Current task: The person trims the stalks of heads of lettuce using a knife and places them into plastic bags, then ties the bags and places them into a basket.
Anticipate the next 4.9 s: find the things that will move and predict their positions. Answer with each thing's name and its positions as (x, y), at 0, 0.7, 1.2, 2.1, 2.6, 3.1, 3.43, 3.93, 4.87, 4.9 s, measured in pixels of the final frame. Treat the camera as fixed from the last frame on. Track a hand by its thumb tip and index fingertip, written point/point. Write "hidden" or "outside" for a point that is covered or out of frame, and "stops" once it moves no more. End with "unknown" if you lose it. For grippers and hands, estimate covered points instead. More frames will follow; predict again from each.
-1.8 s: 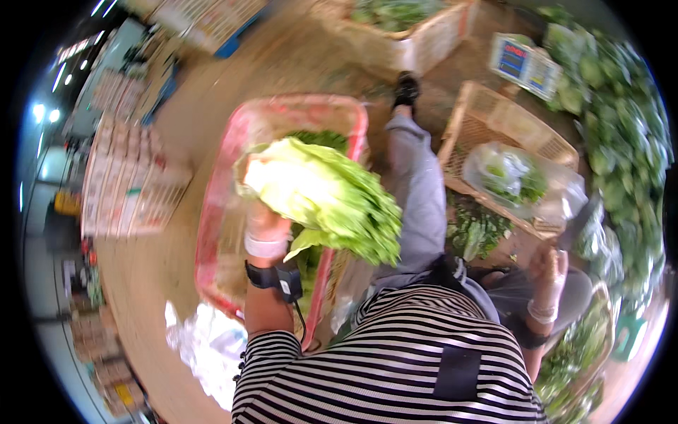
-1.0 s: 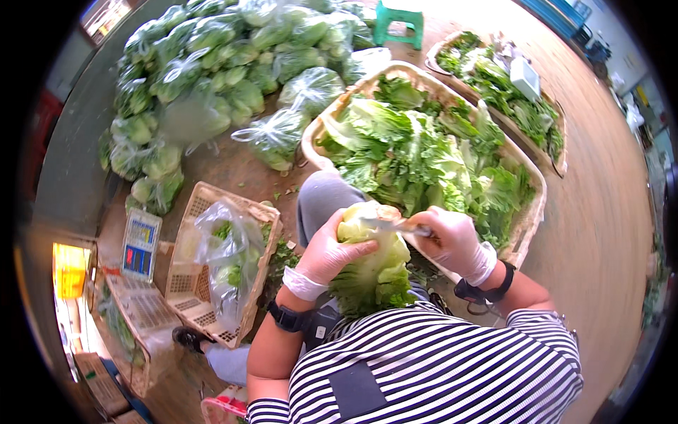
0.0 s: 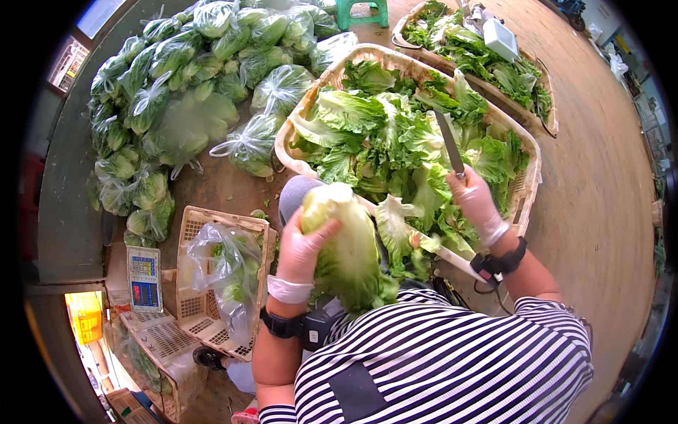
head of lettuce: (344, 246) (453, 202) (236, 282) (198, 315) (228, 274) (240, 274) stops
knife: (450, 145) (357, 146) (274, 155) (195, 216) (197, 221) (205, 200) (227, 197) (209, 236) (245, 228) (245, 228)
clear plastic bag with lettuce: (226, 276) (226, 276) (226, 276) (218, 263) (208, 281) (228, 282) (223, 291) (219, 294) (252, 274) (253, 269)
left hand: (336, 221)/(331, 202) (368, 132)/(309, 100) (213, 294)/(229, 259) (211, 319)/(187, 317) (257, 255)/(236, 244) (241, 343)/(231, 337) (237, 367)/(222, 363) (237, 267)/(238, 259) (229, 273)/(231, 271) (223, 277)/(225, 275)
right hand: (447, 178)/(447, 176) (460, 173)/(432, 165) (273, 200)/(271, 183) (210, 251)/(212, 251) (212, 255)/(212, 256) (217, 235)/(215, 235) (232, 228)/(233, 220) (221, 268)/(225, 266) (260, 255)/(259, 251) (261, 254)/(260, 250)

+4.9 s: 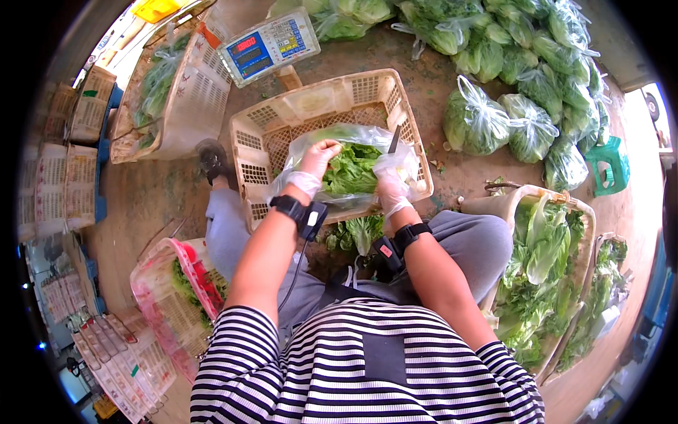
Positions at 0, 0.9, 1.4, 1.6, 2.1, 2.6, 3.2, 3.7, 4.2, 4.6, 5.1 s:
head of lettuce: (351, 171) (331, 172) hidden hidden hidden hidden hidden hidden hidden hidden hidden
knife: (394, 141) (375, 194) (380, 167) (375, 173) (354, 177) (348, 180) (349, 175) (350, 173) (286, 217) (207, 291) (562, 341)
head of lettuce: hidden hidden (228, 373) (228, 373) (228, 373) (245, 357) (243, 350) (203, 358) (164, 356) (150, 393) outside
left hand: (342, 150)/(345, 151) (225, 324)/(219, 321) (253, 343)/(240, 338) (291, 349)/(278, 328) (291, 348)/(284, 336) (240, 357)/(244, 361) (228, 353)/(242, 359) (206, 360)/(208, 349) (180, 337)/(178, 316) (205, 306)/(176, 261) (349, 288)/(393, 246)
right hand: (374, 171)/(376, 166) (373, 217)/(373, 216) (385, 196)/(384, 196) (382, 201)/(381, 200) (365, 206)/(367, 204) (360, 208)/(362, 206) (360, 203)/(359, 200) (359, 201)/(359, 199) (299, 252)/(298, 248) (239, 295)/(222, 283) (557, 339)/(564, 336)

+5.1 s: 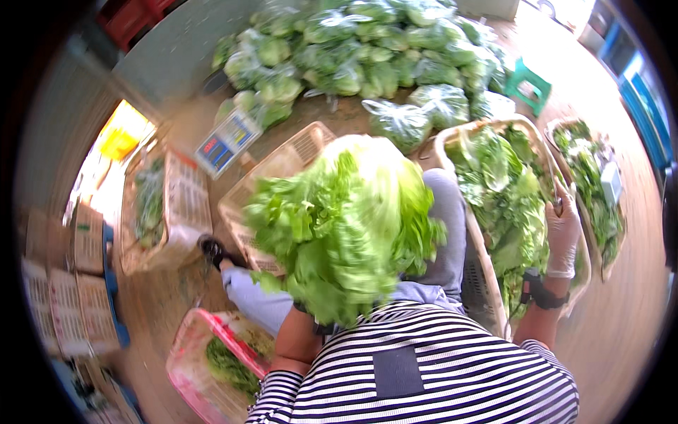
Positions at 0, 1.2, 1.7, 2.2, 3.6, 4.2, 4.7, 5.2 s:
knife: (557, 201) (519, 189) (564, 207) (480, 224) hidden hidden hidden hidden
head of lettuce: (344, 223) (476, 225) (489, 234) (502, 244) (331, 225) (313, 197) (311, 188) (311, 188)
left hand: (316, 222)/(340, 197) (451, 211)/(451, 186) (471, 224)/(471, 205) (484, 234)/(480, 214) (272, 232)/(262, 227) (254, 232)/(255, 213) (269, 223)/(278, 222) (233, 231)/(250, 229)
right hand: (551, 204)/(555, 196) (499, 212)/(495, 202) (562, 209)/(569, 200) (500, 237)/(502, 223) (350, 202)/(334, 212) (330, 177)/(328, 184) (321, 188)/(330, 189) (349, 183)/(357, 166)

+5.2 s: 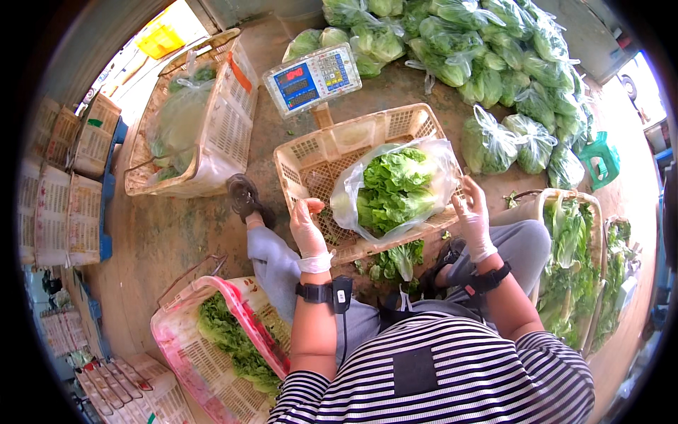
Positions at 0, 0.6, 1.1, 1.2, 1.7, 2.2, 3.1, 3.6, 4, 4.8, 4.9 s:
clear plastic bag with lettuce: (395, 189) (413, 182) (390, 185) (384, 192) (379, 196) (381, 191) (379, 195) (438, 117) (529, 114) hidden hidden
head of lettuce: (400, 177) (413, 172) hidden hidden hidden hidden hidden hidden hidden hidden hidden
left hand: (299, 201)/(318, 204) (354, 176)/(365, 145) (382, 208)/(384, 210) (363, 203)/(360, 210) (393, 227)/(390, 236) (389, 191)/(386, 166) (383, 236)/(370, 239) (269, 187)/(269, 171) (317, 174)/(324, 171) (346, 365)/(345, 369) (341, 367)/(339, 369)
right hand: (452, 197)/(464, 181) (481, 160)/(454, 143) (390, 216)/(379, 204) (392, 212)/(389, 203) (414, 154)/(414, 161) (389, 220)/(379, 213) (415, 144)/(417, 156) (556, 42)/(538, 36) (545, 84)/(539, 83) (445, 232)/(438, 226) (443, 234)/(437, 226)

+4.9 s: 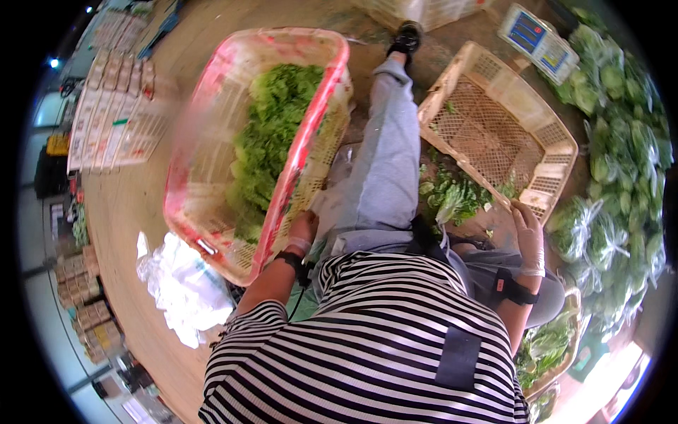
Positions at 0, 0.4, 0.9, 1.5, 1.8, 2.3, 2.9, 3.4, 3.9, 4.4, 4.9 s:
empty clear plastic bag: hidden (343, 173) (357, 160) (385, 161) (470, 139) (440, 138) (474, 191) (496, 185) (481, 196) (481, 177) (480, 141)
left hand: (319, 219)/(314, 219) (333, 188)/(336, 184) (412, 214)/(421, 205) (347, 190)/(351, 182) (344, 196)/(342, 193) (409, 121)/(413, 123) (462, 206)/(468, 209) (485, 129)/(488, 131) (526, 160)/(518, 154) (499, 123)/(491, 102) (449, 122)/(469, 130)
right hand: (516, 211)/(516, 203) (515, 209)/(514, 204) (428, 185)/(416, 187) (437, 183)/(441, 189) (543, 175)/(533, 168) (446, 219)/(450, 215) (473, 210)/(514, 143) (556, 196)/(561, 198) (508, 249)/(512, 251) (544, 200)/(542, 193) (533, 176)/(534, 181)

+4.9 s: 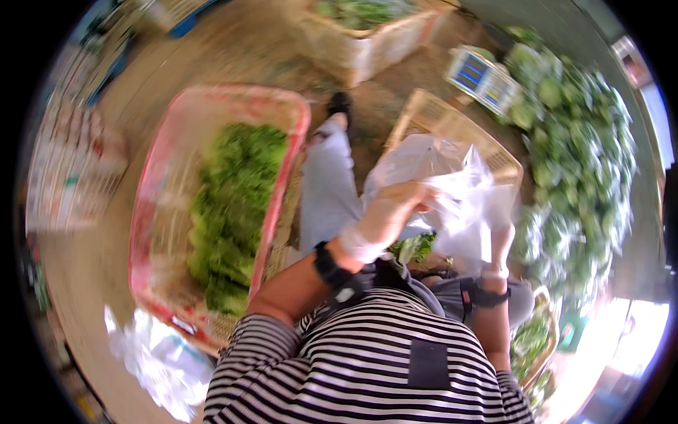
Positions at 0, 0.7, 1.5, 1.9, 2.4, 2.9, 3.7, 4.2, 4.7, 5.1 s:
empty clear plastic bag: (440, 196) (460, 213) (490, 167) (464, 200) (466, 185) (453, 188) (475, 200) (464, 188) stops
left hand: (419, 193)/(435, 196) (382, 137)/(385, 142) (456, 88)/(455, 103) (427, 153)/(423, 160) (428, 132)/(424, 137) (427, 136)/(420, 132) (436, 153)/(436, 137) (266, 175)/(266, 155) (262, 276)/(272, 261) (237, 269)/(228, 246)
right hand: (487, 212)/(488, 216) (524, 250)/(534, 240) (572, 224)/(570, 217) (526, 223)/(526, 217) (514, 198)/(518, 186) (446, 197)/(457, 191) (430, 203)/(436, 202) (484, 244)/(481, 235) (488, 235)/(485, 225) (477, 237)/(474, 228)

